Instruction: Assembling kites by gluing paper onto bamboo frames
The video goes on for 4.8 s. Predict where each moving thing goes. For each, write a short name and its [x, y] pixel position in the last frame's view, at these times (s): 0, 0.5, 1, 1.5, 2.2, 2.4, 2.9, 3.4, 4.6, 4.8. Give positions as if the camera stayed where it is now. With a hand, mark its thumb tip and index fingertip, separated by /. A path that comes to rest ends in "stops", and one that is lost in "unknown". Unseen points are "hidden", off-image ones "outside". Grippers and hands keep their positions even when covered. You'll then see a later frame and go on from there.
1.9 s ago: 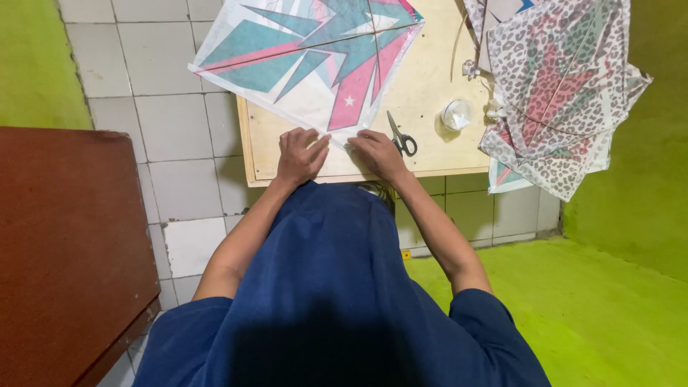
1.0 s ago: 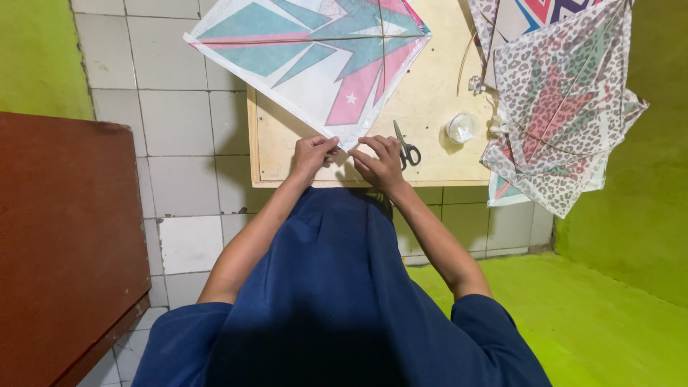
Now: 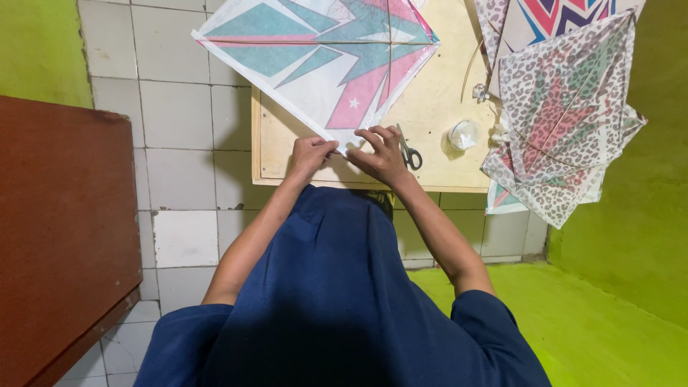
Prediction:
left hand: [340, 145]/[336, 151] [314, 142]/[309, 142] [328, 153]/[329, 137] [329, 154]/[330, 138] [327, 153]/[328, 138] [327, 152]/[328, 138] [327, 152]/[328, 138] [325, 151]/[329, 140] [322, 140]/[317, 136] [330, 146]/[329, 137]
right hand: [345, 150]/[350, 151] [346, 161]/[354, 147] [338, 166]/[345, 145] [340, 165]/[347, 144] [338, 173]/[341, 150] [342, 167]/[349, 144] [339, 162]/[348, 137] [343, 155]/[348, 131] [367, 140]/[372, 127] [361, 143]/[367, 130]

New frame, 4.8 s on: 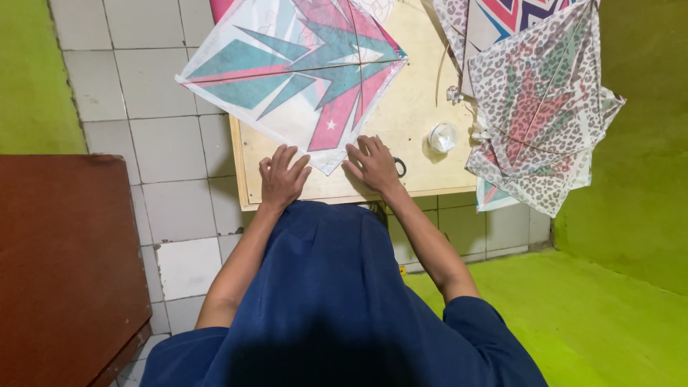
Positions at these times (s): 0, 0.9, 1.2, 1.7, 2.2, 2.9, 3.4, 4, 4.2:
white kite with teal and pink star pattern: [305, 70] [307, 70] [308, 70] [313, 71] [315, 73] [293, 59] [323, 59] [318, 63] [318, 54]
left hand: [311, 167]/[309, 157] [311, 167]/[309, 159] [313, 167]/[310, 159] [284, 120]/[276, 128] [262, 86]/[256, 83] [290, 121]/[283, 110] [351, 126]/[355, 104] [208, 81]/[206, 98] [216, 88]/[205, 94]
right hand: [342, 160]/[346, 147] [339, 168]/[338, 148] [335, 163]/[333, 141] [426, 148]/[476, 126] [429, 147]/[465, 123] [443, 152]/[483, 136] [425, 170]/[449, 154] [390, 175]/[394, 163] [392, 175]/[399, 156]

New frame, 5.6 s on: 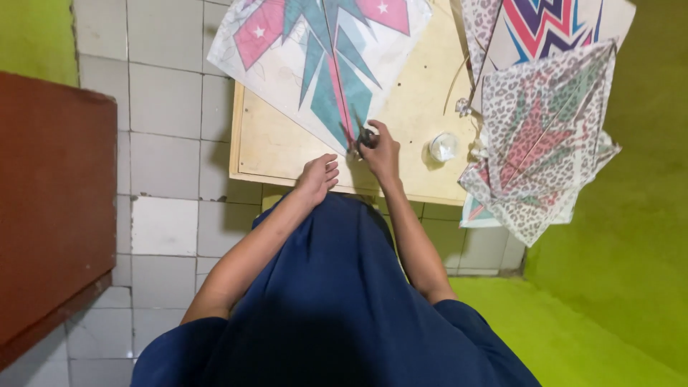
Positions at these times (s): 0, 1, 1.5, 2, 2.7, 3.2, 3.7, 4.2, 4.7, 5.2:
black-handled scissors: [360, 135] [356, 139] [375, 181] [365, 178] [361, 180] [364, 190] [360, 183] [363, 184] [374, 196] [388, 168]
left hand: [337, 154]/[332, 157] [324, 142]/[343, 142] [324, 134]/[337, 142] [328, 135]/[337, 144] [326, 136]/[337, 145] [325, 135]/[336, 144] [331, 137]/[338, 144] [331, 138]/[339, 145] [338, 141]/[342, 146] [356, 170]/[349, 154]
right hand: [354, 143]/[368, 124] [350, 150]/[359, 129] [365, 184]/[371, 184] [355, 181]/[362, 181] [353, 182]/[360, 180] [359, 195]/[362, 189] [354, 184]/[361, 180] [357, 186]/[362, 181] [374, 205]/[379, 181] [382, 161]/[394, 139]

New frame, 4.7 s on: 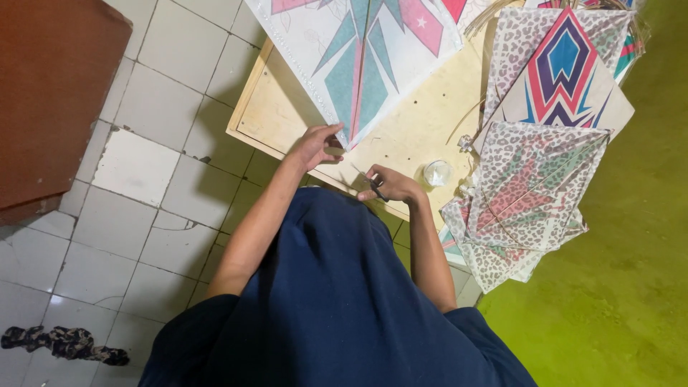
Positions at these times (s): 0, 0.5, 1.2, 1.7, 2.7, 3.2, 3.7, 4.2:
white kite with teal and pink star pattern: [361, 27] [366, 32] [368, 32] [371, 28] [370, 17] [372, 16] [367, 29] [367, 32]
black-handled scissors: [363, 184] [386, 161] [396, 155] stops
left hand: [345, 125]/[346, 132] [353, 158]/[351, 142] [350, 169]/[348, 160] [340, 144]/[339, 144] [333, 142]/[326, 131] outside [262, 14]/[263, 14] [262, 56]/[263, 54]
right hand: [358, 198]/[369, 179] [379, 160]/[396, 144] [376, 136]/[394, 128] [370, 150]/[385, 136] [364, 142]/[386, 140] [366, 150]/[387, 145] [385, 152]/[403, 147] [387, 145]/[401, 138]

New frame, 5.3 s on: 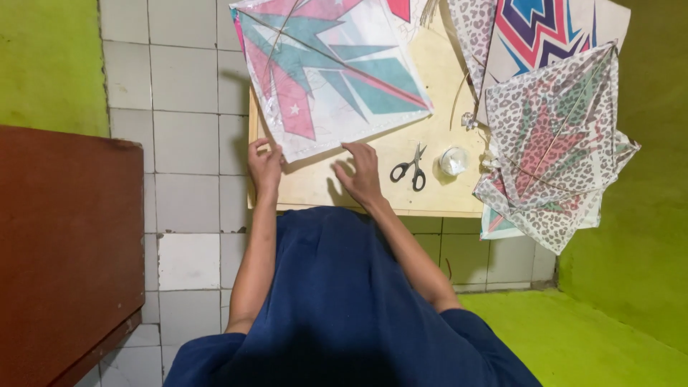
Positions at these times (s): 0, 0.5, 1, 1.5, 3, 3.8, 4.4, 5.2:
white kite with teal and pink star pattern: [326, 62] [334, 64] [331, 65] [332, 66] [331, 69] [332, 68] [330, 73] [336, 80]
left hand: [278, 147]/[267, 139] [293, 161]/[293, 152] [301, 172]/[298, 164] [302, 171]/[298, 164] [295, 163]/[291, 163] [289, 162]/[286, 164] [280, 164]/[275, 160] [290, 161]/[286, 155]
right hand: [334, 163]/[341, 144] [318, 160]/[306, 143] [307, 164]/[298, 158] [306, 162]/[299, 156] [319, 155]/[306, 137] [321, 152]/[321, 132] [363, 150]/[359, 139] [337, 161]/[334, 147]

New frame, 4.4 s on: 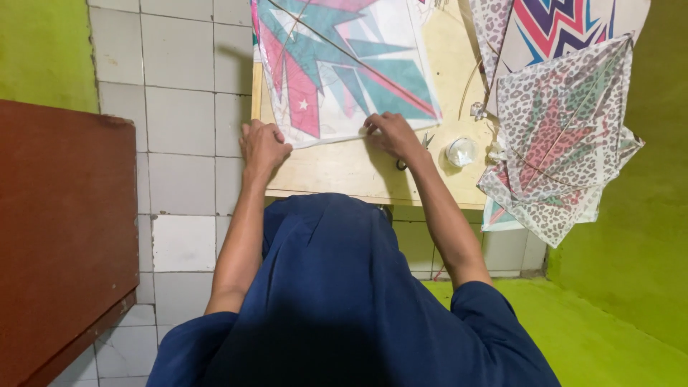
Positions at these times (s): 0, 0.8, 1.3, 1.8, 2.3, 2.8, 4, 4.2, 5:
white kite with teal and pink star pattern: [342, 56] [348, 64] [343, 61] [347, 60] [352, 59] [353, 63] [339, 57] stops
left hand: [286, 149]/[280, 145] [297, 147]/[293, 141] [292, 140]/[285, 126] [280, 134]/[268, 115] [288, 138]/[262, 115] [265, 117]/[246, 111] [359, 162]/[365, 148] stops
right hand: [371, 139]/[367, 127] [344, 149]/[342, 134] [370, 160]/[369, 139] [390, 144]/[393, 130] [400, 139]/[415, 123] [422, 156]/[434, 132] [451, 164]/[473, 157] [449, 157]/[466, 157] [389, 171]/[402, 161]

